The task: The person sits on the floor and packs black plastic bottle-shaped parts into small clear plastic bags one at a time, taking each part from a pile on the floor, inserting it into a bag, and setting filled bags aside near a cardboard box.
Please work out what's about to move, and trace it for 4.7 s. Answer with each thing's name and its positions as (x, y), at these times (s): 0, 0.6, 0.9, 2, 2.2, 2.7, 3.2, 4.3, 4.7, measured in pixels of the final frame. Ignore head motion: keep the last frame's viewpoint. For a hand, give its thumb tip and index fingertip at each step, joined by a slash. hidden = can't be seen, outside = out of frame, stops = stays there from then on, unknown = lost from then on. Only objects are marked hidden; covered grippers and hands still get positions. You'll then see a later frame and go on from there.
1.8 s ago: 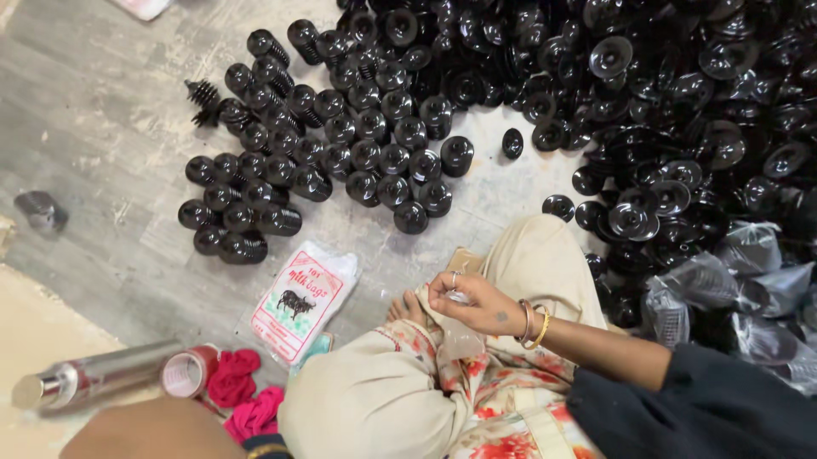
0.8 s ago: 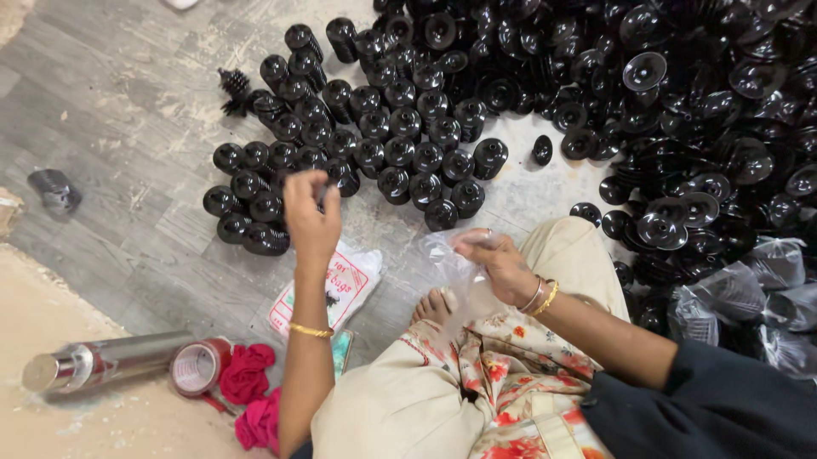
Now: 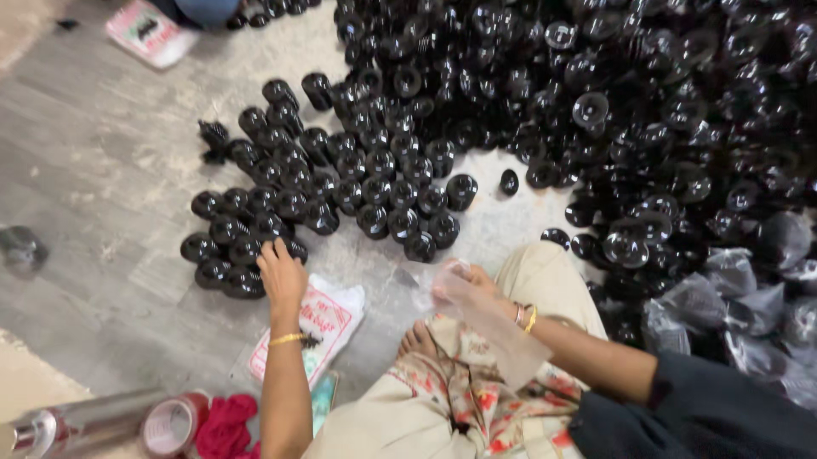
stack of black plastic parts: (292, 250) (327, 259) (318, 258) (393, 268) (393, 268) (393, 268) (393, 268) (393, 268) (392, 288)
small clear plastic bag: (485, 321) (494, 307) (494, 309) (475, 299) (466, 297) (454, 300) (446, 298) (428, 334) (410, 293)
left hand: (302, 255)/(280, 232) (332, 265)/(322, 248) (326, 259)/(307, 246) (434, 285)/(424, 275) (415, 271)/(410, 268) (394, 282)/(391, 263) (411, 270)/(410, 278) (395, 323)/(388, 310) (385, 269)/(389, 258)
right hand: (444, 288)/(446, 285) (440, 289)/(433, 289) (439, 290)/(437, 284) (439, 266)/(441, 264) (438, 263)/(440, 266) (436, 263)/(438, 261) (442, 263)/(456, 249) (450, 305)/(462, 304) (420, 269)/(423, 276)

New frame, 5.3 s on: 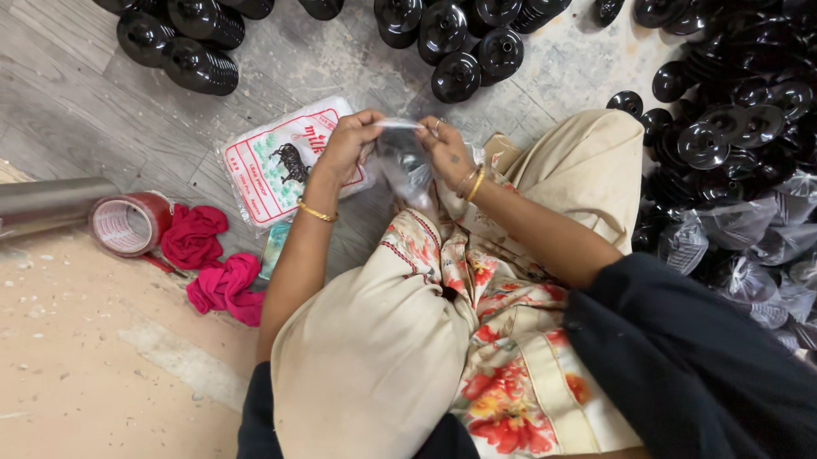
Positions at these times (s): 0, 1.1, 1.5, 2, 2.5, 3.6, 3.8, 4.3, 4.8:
stack of black plastic parts: (408, 166) (411, 189) (417, 135) (435, 126) (446, 202) (484, 239) (480, 156) (465, 213) (445, 223)
small clear plastic bag: (407, 159) (420, 147) (432, 118) (440, 102) (446, 127) (449, 143) (452, 96) (447, 158) (440, 177)
small clear plastic bag: hidden (560, 90) (504, 150) (529, 116) (532, 100) (561, 92) (568, 84) (524, 152) (516, 135)
left hand: (385, 125)/(393, 124) (407, 139)/(411, 123) (433, 170)/(448, 159) (437, 133)/(437, 122) (424, 137)/(443, 119) (432, 150)/(441, 135) (428, 143)/(435, 134) (444, 140)/(441, 139) (427, 149)/(435, 141)
right hand: (413, 119)/(409, 126) (489, 135)/(466, 125) (490, 93)/(489, 97) (455, 130)/(453, 135) (462, 118)/(458, 126) (488, 124)/(477, 119) (499, 113)/(482, 101) (451, 130)/(454, 133) (448, 148)/(445, 115)

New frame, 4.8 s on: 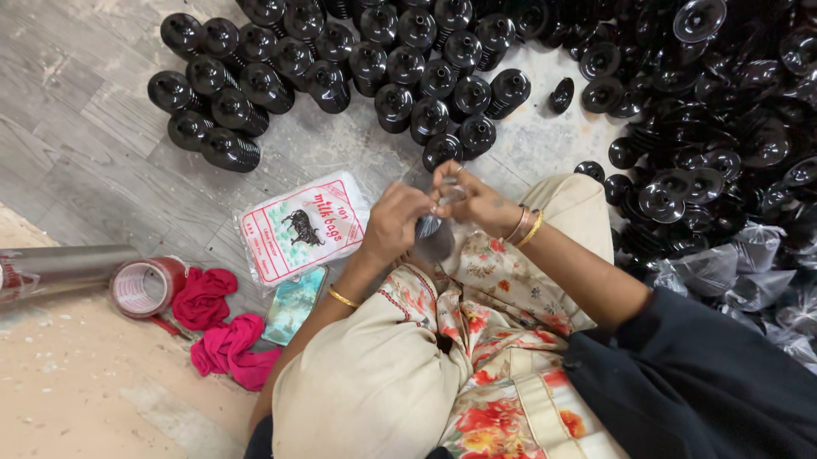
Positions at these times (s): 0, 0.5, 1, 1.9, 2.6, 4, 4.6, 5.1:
stack of black plastic parts: (433, 237) (429, 194) (418, 205) (440, 223) stops
small clear plastic bag: (433, 235) (429, 194) (418, 205) (442, 224) stops
small clear plastic bag: (498, 198) (490, 185) (475, 180) (484, 193) (485, 192) (449, 186) (429, 210) (404, 210)
left hand: (420, 210)/(427, 202) (421, 214)/(422, 208) (418, 210)/(413, 205) (425, 230)/(429, 223) (440, 234)/(444, 228) (440, 195)/(428, 170) (396, 179)/(398, 182) (377, 183)/(373, 173)
right hand: (439, 210)/(435, 182) (432, 214)/(435, 197) (429, 211)/(421, 198) (461, 200)/(456, 172) (477, 182)/(480, 175) (463, 168)/(465, 173) (455, 163)/(448, 174) (418, 168)/(433, 171)

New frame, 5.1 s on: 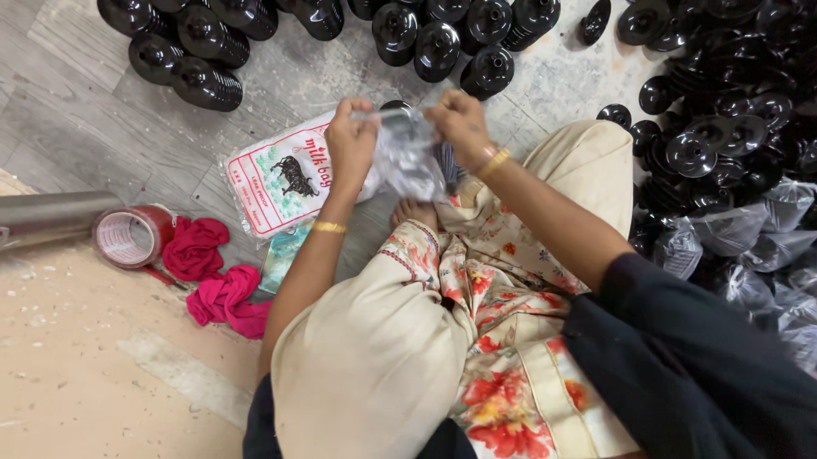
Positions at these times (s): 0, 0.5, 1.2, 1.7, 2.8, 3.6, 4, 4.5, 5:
stack of black plastic parts: (396, 119) (407, 138) (417, 158) (409, 148) (425, 140) (466, 158) (496, 96) (460, 131) (447, 153)
small clear plastic bag: (406, 156) (407, 155) (414, 150) (402, 138) (415, 134) (437, 154) (451, 99) (430, 131) (426, 151)
left hand: (376, 123)/(371, 111) (370, 109)/(378, 106) (396, 142)/(394, 141) (391, 136)/(384, 125) (434, 169)/(450, 158) (409, 146)/(424, 131) (419, 143)/(422, 137) (423, 148)/(425, 141) (414, 141)/(412, 139)
right hand: (422, 106)/(440, 110) (392, 92)/(403, 105) (416, 122)/(423, 116) (440, 142)/(426, 124) (434, 124)/(433, 130) (435, 130)/(432, 127) (437, 141)/(430, 123) (434, 142)/(425, 120) (435, 153)/(421, 121)

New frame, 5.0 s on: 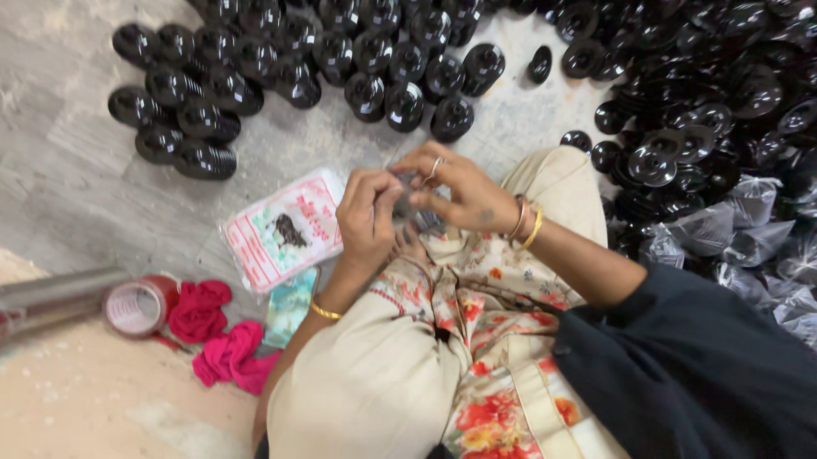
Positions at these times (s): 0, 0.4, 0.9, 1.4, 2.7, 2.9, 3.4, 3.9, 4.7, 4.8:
stack of black plastic parts: (406, 194) (388, 175) (384, 175) (423, 211) (390, 169) (417, 170) (425, 190) (419, 169) (402, 172) (397, 164)
small clear plastic bag: (406, 194) (390, 177) (386, 172) (422, 209) (394, 171) (416, 167) (424, 189) (419, 169) (404, 173) (400, 165)
left hand: (394, 186)/(392, 185) (378, 180)/(373, 180) (345, 174)/(339, 176) (406, 189)/(409, 181) (410, 202)/(407, 179) (410, 189)/(409, 178) (399, 202)/(405, 183) (416, 212)/(424, 193) (408, 199)/(414, 179) (410, 198)/(414, 177)
right hand: (414, 194)/(398, 169) (420, 211)/(405, 151) (440, 159)/(438, 158) (419, 177)/(420, 184) (429, 180)/(415, 163) (424, 183)/(416, 163) (437, 172)/(436, 169) (429, 159)/(433, 161) (432, 188)/(428, 162) (433, 184)/(432, 164)

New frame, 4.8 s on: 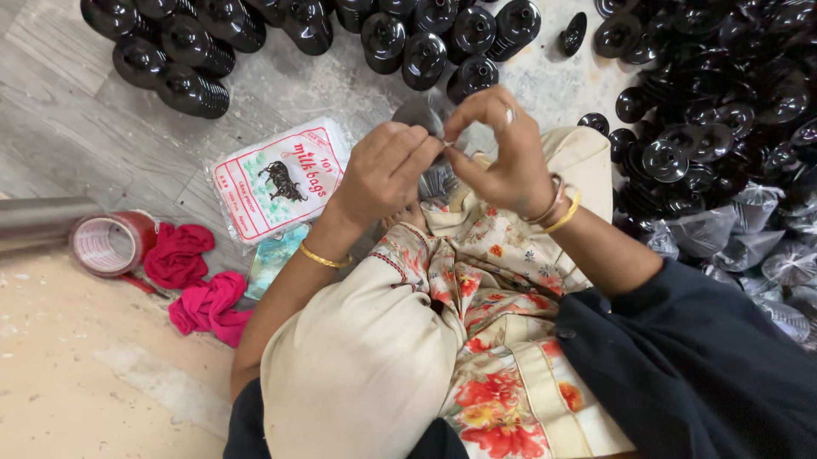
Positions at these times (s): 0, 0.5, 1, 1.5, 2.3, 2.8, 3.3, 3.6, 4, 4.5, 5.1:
stack of black plastic parts: (435, 182) (435, 182) (435, 182) (435, 182) (435, 182) (435, 182) (435, 182) (435, 182) (429, 157) (412, 157) (174, 141)
stack of black plastic parts: (417, 122) (422, 145) (421, 134) (411, 139) (405, 140) (407, 142) (420, 133) (408, 144) (394, 174) (374, 178) (37, 127)
small clear plastic bag: (435, 182) (435, 182) (435, 182) (435, 182) (435, 182) (435, 182) (435, 182) (435, 182) (429, 159) (412, 160) (174, 141)
small clear plastic bag: (420, 125) (425, 146) (423, 135) (413, 142) (407, 141) (410, 144) (423, 134) (405, 141) (394, 177) (373, 182) (37, 130)
left hand: (425, 162)/(434, 139) (429, 178)/(431, 147) (437, 160)/(435, 147) (426, 166)/(422, 160) (424, 169)/(419, 166) (427, 174)/(424, 171) (403, 169)/(402, 156) (374, 131)/(371, 134) (371, 137)/(371, 135) (358, 148)/(358, 134) (137, 165)/(111, 173)
right hand: (452, 150)/(457, 127) (449, 149)/(445, 96) (450, 150)/(471, 105) (445, 158)/(436, 143) (436, 169)/(434, 159) (438, 167)/(438, 162) (482, 107)/(484, 97) (448, 151)/(459, 114) (413, 177)/(426, 132) (400, 174)/(408, 130) (362, 245)/(333, 225)

